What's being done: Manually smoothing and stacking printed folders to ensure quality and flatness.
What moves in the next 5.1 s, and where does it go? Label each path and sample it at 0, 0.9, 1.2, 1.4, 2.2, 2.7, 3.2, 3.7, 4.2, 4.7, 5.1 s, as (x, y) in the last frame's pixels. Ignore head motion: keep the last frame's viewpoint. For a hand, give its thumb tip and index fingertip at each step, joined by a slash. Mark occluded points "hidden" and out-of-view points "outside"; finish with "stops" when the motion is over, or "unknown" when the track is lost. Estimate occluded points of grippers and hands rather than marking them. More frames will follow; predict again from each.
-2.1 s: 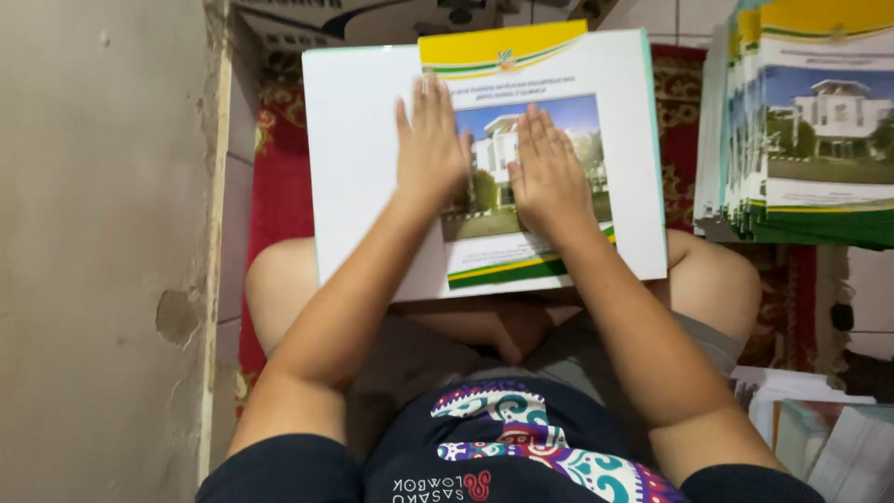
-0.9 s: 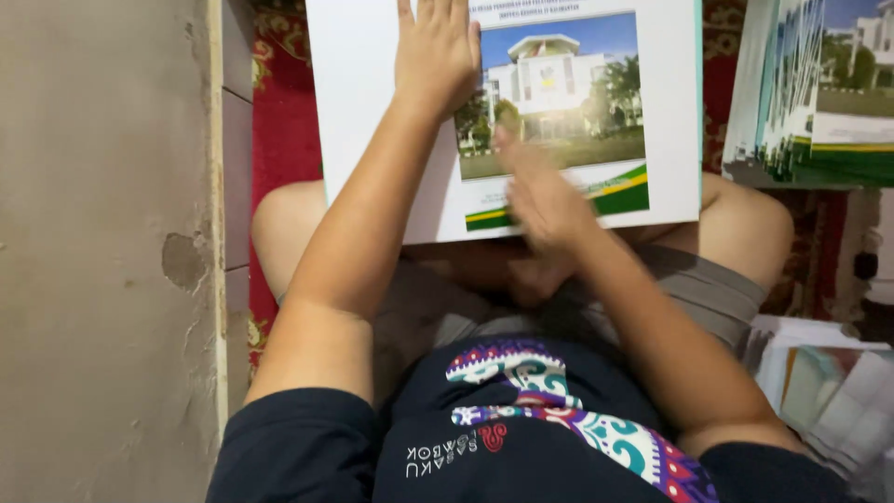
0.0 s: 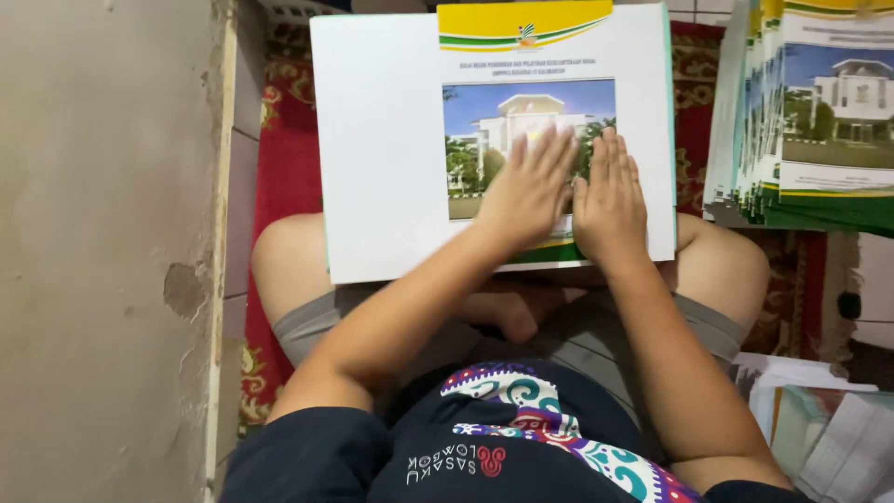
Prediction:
printed folder with yellow-green cover and white inside: (531, 136) (517, 107) (514, 107) (541, 125) (613, 156) (583, 150) (578, 148) (585, 142) (485, 159) (488, 153) (488, 150)
left hand: (565, 194)/(574, 147) (460, 156)/(445, 108) (477, 166)/(464, 115) (460, 156)/(444, 108) (490, 181)/(488, 137) (503, 192)/(496, 135) (500, 186)/(492, 131) (498, 182)/(491, 130) (336, 150)/(347, 97) (458, 123)/(448, 76) (459, 124)/(448, 79)
right hand: (578, 183)/(597, 142) (585, 38)/outside (529, 172)/(546, 124) (554, 196)/(578, 158) (700, 244)/(712, 236) (663, 238)/(684, 213) (656, 239)/(676, 210) (710, 211)/(666, 182) (483, 238)/(490, 185) (489, 233)/(488, 185) (471, 96)/(478, 45)

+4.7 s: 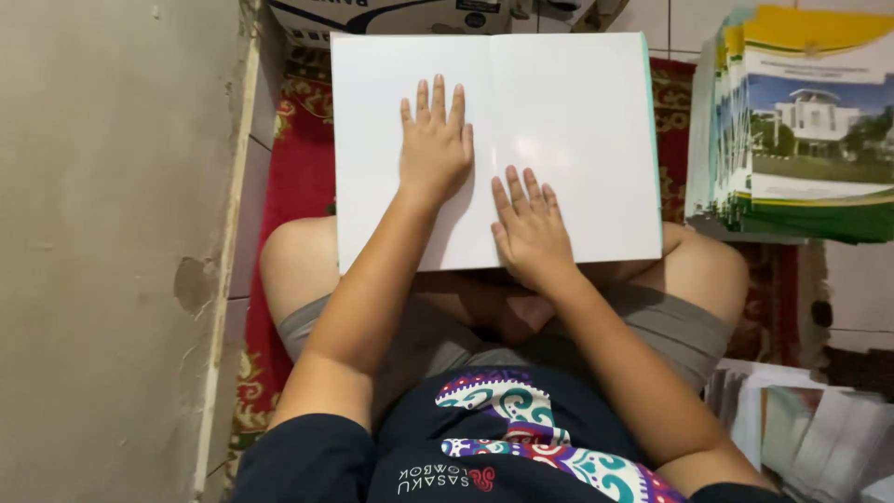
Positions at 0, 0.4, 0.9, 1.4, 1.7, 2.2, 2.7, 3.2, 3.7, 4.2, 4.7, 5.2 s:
left hand: (469, 124)/(461, 82) (468, 128)/(458, 88) (467, 129)/(457, 86) (466, 133)/(453, 90) (465, 129)/(455, 88) (409, 217)/(386, 179) (519, 108)/(503, 69) (429, 129)/(409, 89) (446, 156)/(434, 115) (442, 156)/(429, 113) (443, 157)/(429, 116) (441, 158)/(422, 113)
right hand: (496, 226)/(495, 181) (478, 103)/(485, 60) (589, 175)/(622, 134) (484, 82)/(490, 37) (569, 132)/(596, 92) (570, 168)/(595, 129) (571, 165)/(597, 125) (573, 167)/(598, 128) (494, 215)/(498, 171) (466, 91)/(485, 48) (463, 181)/(478, 132) (542, 58)/(575, 24)

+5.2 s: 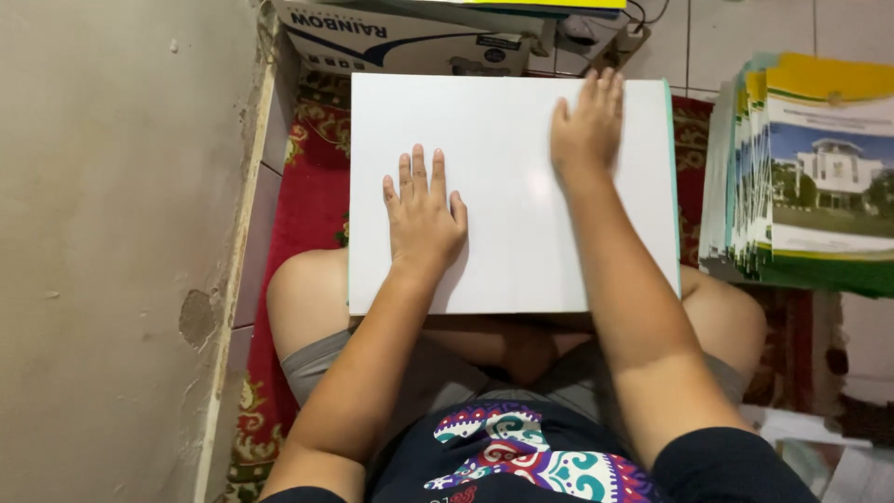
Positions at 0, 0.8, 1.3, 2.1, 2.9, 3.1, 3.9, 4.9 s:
printed folder with yellow-green cover and white inside: (837, 170) (837, 170) (837, 170) (837, 170) (846, 195) (845, 179) (612, 188) (588, 188)
left hand: (455, 196)/(439, 151) (527, 118)/(497, 81) (547, 192)/(531, 147) (539, 201)/(531, 172) (547, 200)/(539, 174) (549, 203)/(538, 178) (538, 207)/(538, 189) (511, 214)/(508, 164)
right hand: (563, 100)/(598, 68) (604, 210)/(629, 181) (604, 208)/(629, 178) (690, 342)/(729, 315) (763, 254)/(787, 252) (802, 242)/(805, 250) (760, 273)/(771, 256) (531, 310)/(515, 272)

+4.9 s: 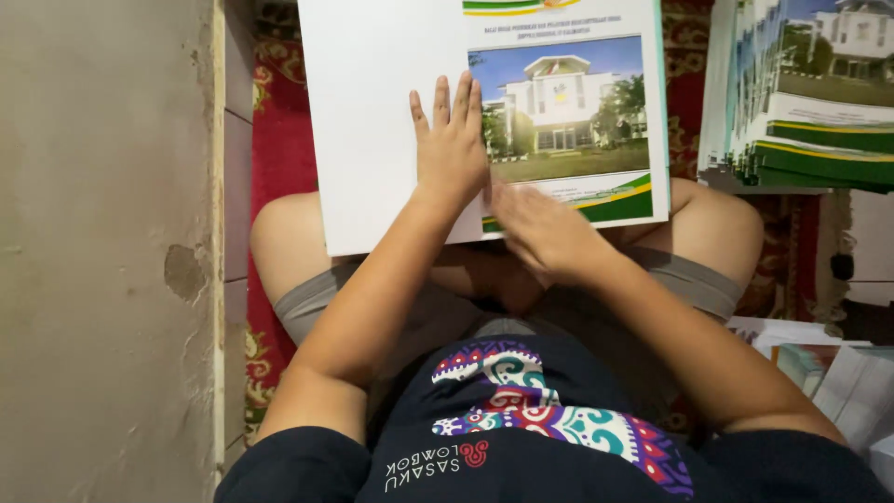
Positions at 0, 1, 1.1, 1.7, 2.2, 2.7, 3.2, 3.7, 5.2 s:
printed folder with yellow-green cover and white inside: (562, 101) (563, 102) (561, 100) (558, 110) (548, 101) (548, 104) stops
left hand: (483, 141)/(475, 84) (570, 207)/(563, 159) (551, 154)/(536, 106) (504, 5)/outside (489, 78)/(465, 32) (487, 78)/(464, 32) (488, 83)/(461, 35) stops
right hand: (506, 236)/(487, 198) (580, 148)/(603, 103) (580, 148)/(603, 101) (576, 152)/(600, 101) (502, 89)/(498, 39) (518, 35)/outside (587, 16)/outside (574, 158)/(593, 112) (537, 70)/(557, 25)

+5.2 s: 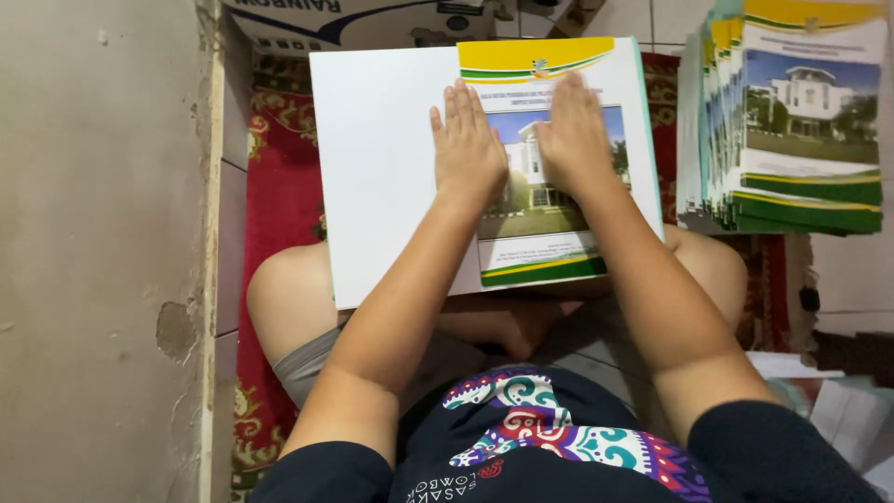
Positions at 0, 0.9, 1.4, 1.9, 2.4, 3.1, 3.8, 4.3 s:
left hand: (496, 132)/(470, 89) (515, 197)/(491, 153) (525, 108)/(489, 64) (506, 120)/(482, 76) (498, 117)/(474, 76) (546, 127)/(518, 84) (589, 174)/(582, 132) (528, 191)/(531, 146)
right hand: (537, 123)/(555, 82) (583, 167)/(596, 128) (587, 167)/(602, 125) (585, 167)/(599, 126) (526, 92)/(532, 44) (592, 217)/(617, 174) stops

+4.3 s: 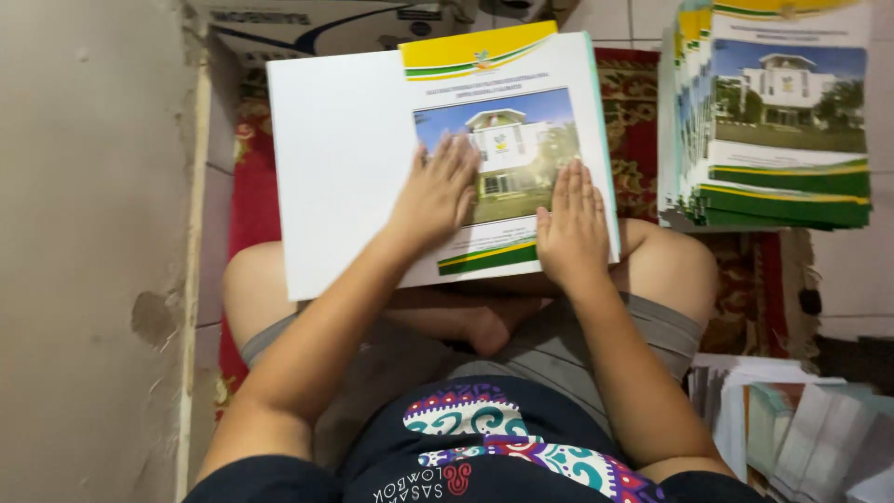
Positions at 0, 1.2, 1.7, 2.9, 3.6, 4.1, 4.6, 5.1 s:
printed folder with yellow-green cover and white inside: (497, 147) (526, 155) (521, 159) (439, 165) (434, 168) (440, 166) (435, 166) (443, 164)
left hand: (472, 188)/(474, 145) (450, 213)/(445, 166) (450, 215)/(441, 162) (411, 194)/(419, 162) (421, 158)/(417, 120) (419, 164)/(411, 119) (413, 167)/(402, 117) (417, 163)/(402, 117)
right hand: (540, 211)/(563, 170) (620, 236)/(624, 215) (613, 240)/(623, 211) (428, 237)/(437, 191) (441, 240)/(429, 197) (420, 104)/(416, 61) (436, 217)/(434, 171) (473, 115)/(483, 77)

